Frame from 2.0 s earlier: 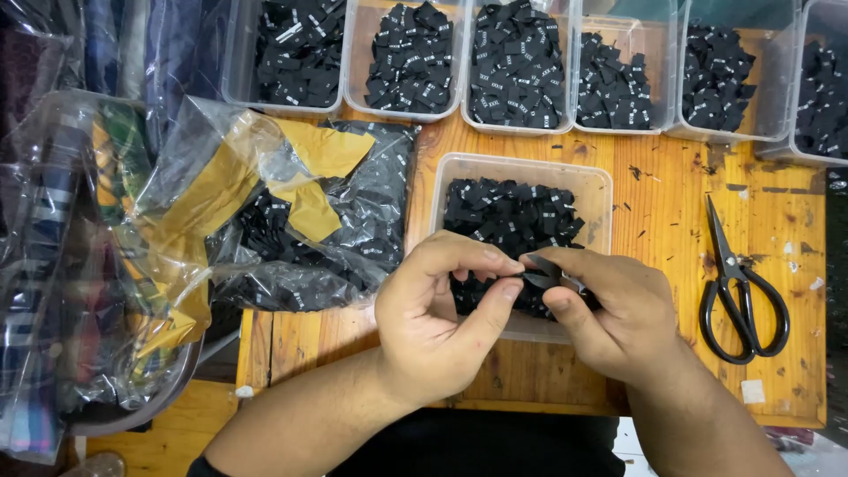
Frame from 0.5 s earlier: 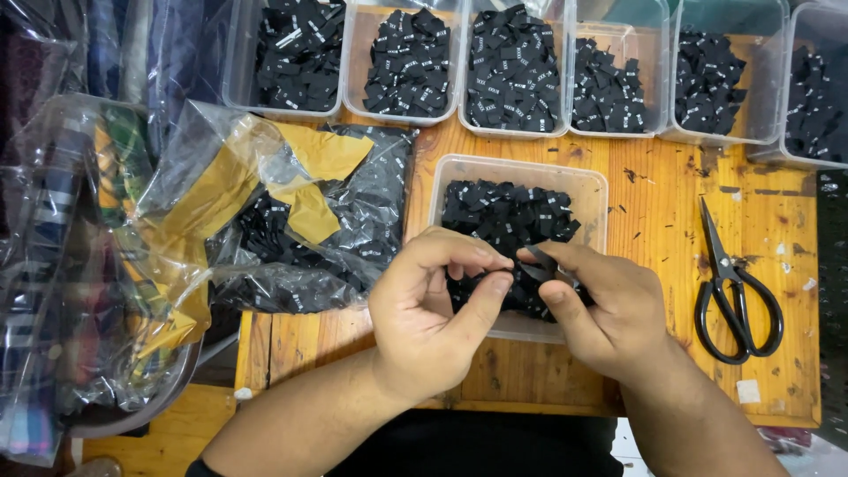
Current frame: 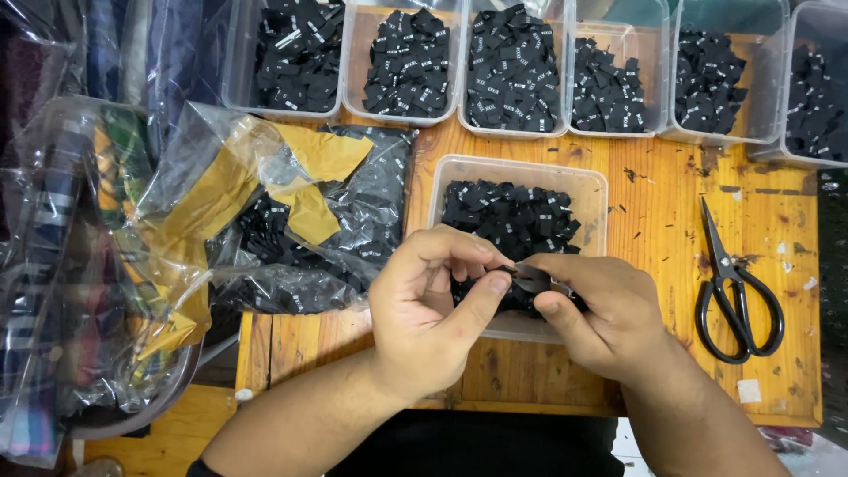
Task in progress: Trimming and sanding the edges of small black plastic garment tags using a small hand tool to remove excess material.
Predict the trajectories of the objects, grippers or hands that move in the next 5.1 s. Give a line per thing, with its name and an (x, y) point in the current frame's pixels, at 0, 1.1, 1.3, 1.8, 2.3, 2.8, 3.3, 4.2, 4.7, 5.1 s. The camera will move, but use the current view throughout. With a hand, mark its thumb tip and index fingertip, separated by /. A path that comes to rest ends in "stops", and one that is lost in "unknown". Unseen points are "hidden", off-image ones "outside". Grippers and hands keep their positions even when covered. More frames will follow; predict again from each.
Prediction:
small black thread snips: (546, 281) (543, 306) (543, 306) (539, 312) (536, 309) (544, 283) (552, 290) (556, 297) (559, 293) (559, 277)
small black garment tag: (509, 269) (513, 291) (515, 291) (512, 298) (511, 293) (503, 273) (519, 285) (529, 296) (528, 290) (533, 258)
left hand: (503, 275)/(486, 259) (509, 288)/(504, 273) (513, 294)/(506, 275) (509, 287)/(503, 278) (509, 288)/(501, 277) (488, 272)/(477, 260) (509, 290)/(496, 279) (524, 303)/(511, 289) (518, 295)/(515, 290) (489, 269)/(531, 266)
right hand: (542, 303)/(520, 274) (543, 325)/(518, 296) (542, 326)/(520, 290) (536, 330)/(511, 300) (535, 325)/(510, 300) (546, 303)/(520, 276) (555, 313)/(526, 284) (558, 316)/(526, 288) (563, 309)/(530, 285) (567, 305)/(540, 264)

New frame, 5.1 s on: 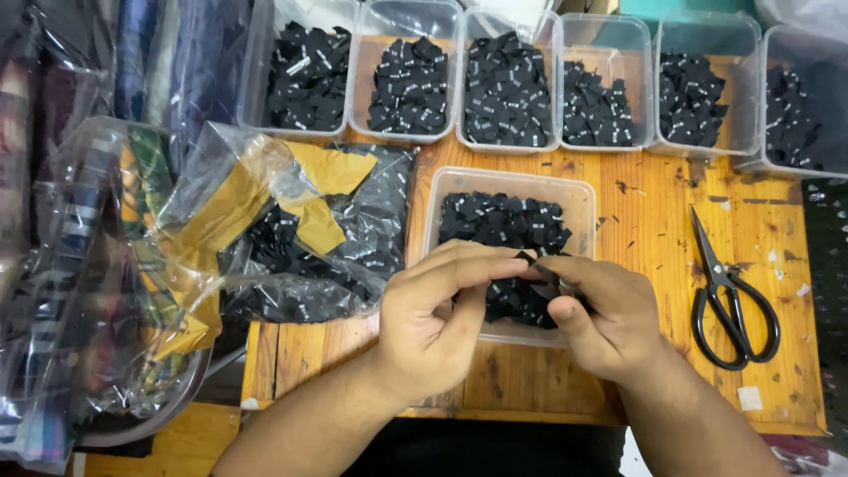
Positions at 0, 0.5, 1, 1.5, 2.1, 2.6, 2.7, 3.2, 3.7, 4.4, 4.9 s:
small black thread snips: (551, 281) (587, 277) (582, 290) (593, 290) (597, 280) (622, 269) (629, 264) (662, 208) (645, 220) (654, 227) (675, 231)
small black garment tag: (523, 258) (529, 267) (538, 270) (550, 277) hidden hidden hidden hidden hidden hidden hidden
left hand: (484, 271)/(521, 265) (506, 281)/(520, 273) (521, 284)/(532, 274) (544, 296)/(540, 284) (372, 124)/(380, 131) (397, 133)/(396, 113) (411, 137)/(412, 114) (452, 262)/(473, 246) (427, 253)/(476, 223) (505, 270)/(516, 271) (513, 299)/(551, 255)
right hand: (559, 306)/(534, 269) (590, 293)/(556, 259) (539, 304)/(547, 285) (551, 291)/(560, 292) (563, 279)/(566, 246) (589, 260)/(587, 235) (599, 250)/(594, 228) (646, 203)/(613, 201) (624, 211)/(602, 210) (622, 210)/(613, 205) (647, 208)/(636, 203)

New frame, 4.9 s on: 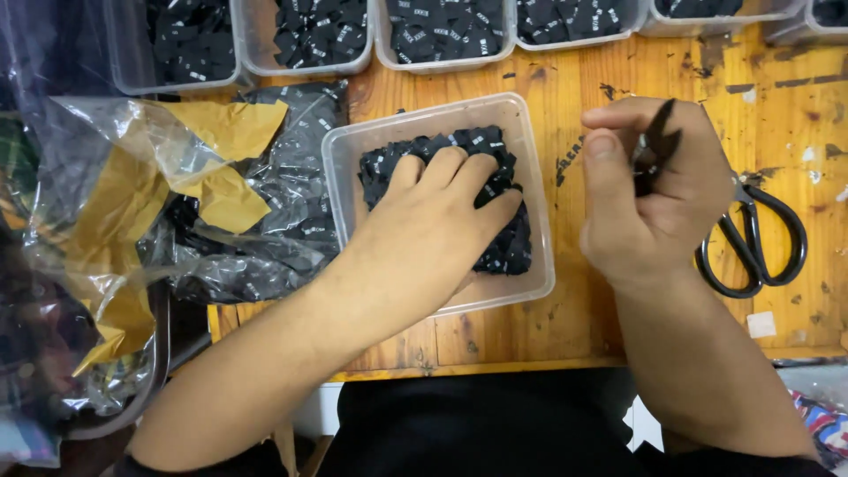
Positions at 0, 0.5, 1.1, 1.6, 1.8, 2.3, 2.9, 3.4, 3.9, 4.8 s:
small black thread snips: (649, 156) (632, 166) (665, 178) (659, 175) (655, 176) (641, 188) (548, 209) (578, 185) (557, 218) (567, 211)
small black garment tag: hidden hidden hidden hidden hidden hidden (472, 208) (511, 187) (481, 219) (490, 228)
left hand: (467, 255)/(504, 199) (457, 217)/(494, 195) (383, 229)/(453, 199) (403, 234)/(435, 234) (408, 228)/(447, 206) (407, 177)/(434, 176) (454, 223)/(450, 234) (444, 225)/(452, 216) (465, 235)/(468, 216) (475, 240)/(476, 232)
right hand: (610, 128)/(596, 123) (591, 141)/(580, 135) (623, 145)/(619, 136) (621, 138)/(606, 136) (615, 140)/(603, 137) (599, 152)/(591, 148) (497, 209)/(492, 193) (524, 180)/(526, 193) (503, 214)/(501, 223) (506, 214)/(508, 218)

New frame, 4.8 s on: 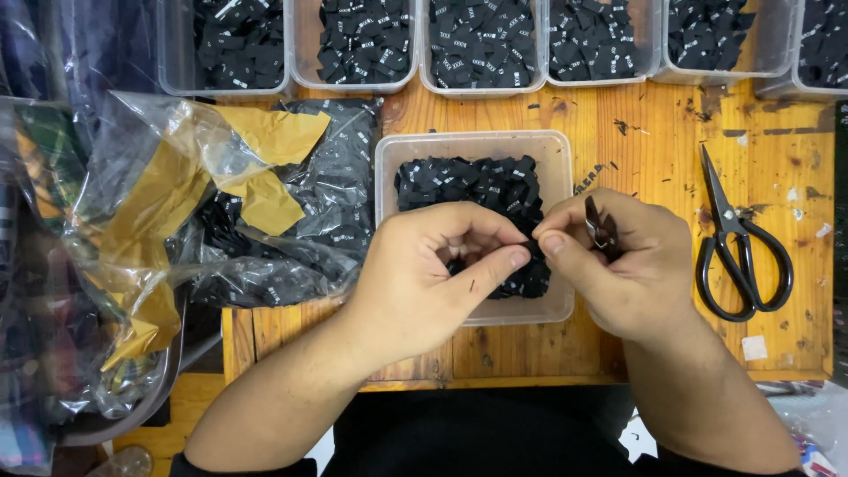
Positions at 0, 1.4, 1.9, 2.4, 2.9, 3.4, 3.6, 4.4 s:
small black thread snips: (603, 235) (535, 252) (535, 253) (539, 250) (537, 252) (538, 253) (549, 245) (573, 232)
small black garment tag: (533, 246) (506, 239) (506, 242) (510, 243) (509, 245) (512, 245) (521, 246) (528, 215)
left hand: (524, 256)/(524, 249) (499, 247)/(501, 240) (501, 249)/(505, 243) (504, 248)/(509, 246) (505, 249)/(510, 244) (508, 253)/(513, 247) (508, 253)/(513, 247) (499, 240)/(518, 211)
right hand: (545, 234)/(545, 239) (531, 272)/(516, 257) (534, 272)/(521, 261) (539, 264)/(524, 260) (538, 272)/(523, 259) (534, 271)/(522, 263) (553, 260)/(538, 256) (570, 247)/(544, 225)

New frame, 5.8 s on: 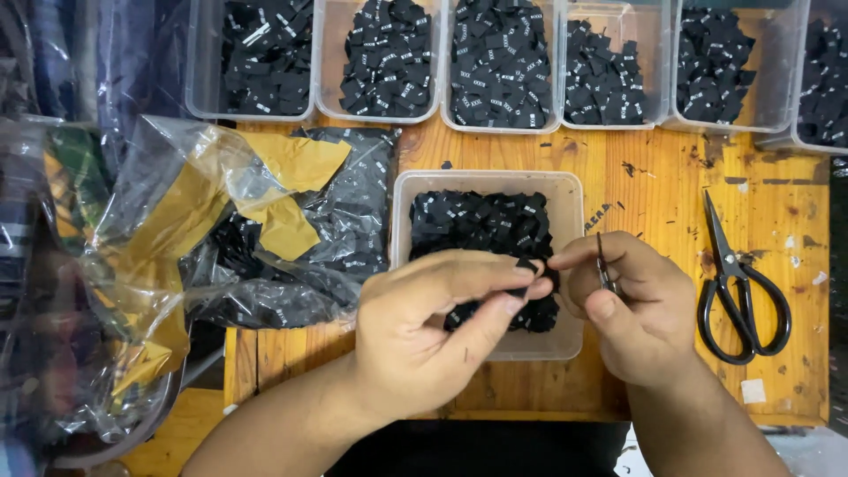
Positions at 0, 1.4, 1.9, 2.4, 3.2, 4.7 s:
small black thread snips: (606, 276) (605, 313) (599, 300) (601, 302) (548, 293) (539, 298)
small black garment tag: (526, 265) (549, 320) (543, 302) (519, 282) (509, 285) (508, 289)
left hand: (519, 295)/(528, 277) (551, 341)/(553, 248) (551, 322)/(546, 296) (520, 298)/(515, 267) (506, 287)/(512, 286) (505, 296)/(506, 293)
right hand: (594, 296)/(558, 263) (554, 321)/(547, 303) (551, 301)/(553, 302) (563, 304)/(550, 285) (543, 317)/(523, 277) (536, 317)/(514, 287)

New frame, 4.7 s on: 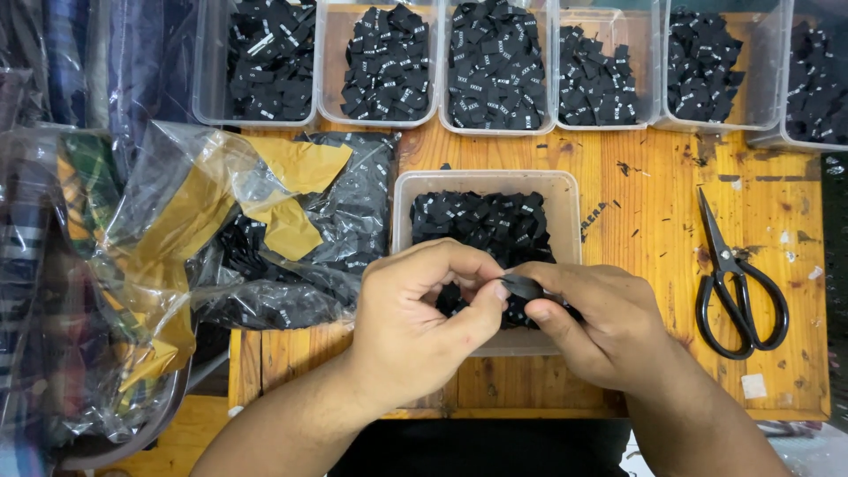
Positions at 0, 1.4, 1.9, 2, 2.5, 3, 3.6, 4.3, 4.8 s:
small black thread snips: (535, 290) (540, 286) (535, 290) (535, 291) (550, 276) (579, 263) (582, 298) (593, 308) (587, 315)
small black garment tag: (505, 281) (504, 279) (504, 283) (503, 283) (510, 280) (500, 282) (519, 285) (529, 287) (526, 292)
left hand: (502, 287)/(503, 285) (496, 281)/(499, 284) (500, 288)/(499, 292) (498, 288)/(497, 292) (503, 285)/(506, 281) (491, 280)/(485, 270) (510, 303)/(509, 283) (515, 300)/(524, 276) (520, 303)/(527, 289)
right hand: (533, 308)/(512, 281) (540, 302)/(518, 270) (531, 309)/(512, 277) (531, 308)/(510, 276) (556, 289)/(529, 261) (573, 273)/(551, 233) (527, 306)/(531, 269) (540, 297)/(545, 281) (531, 301)/(537, 285)

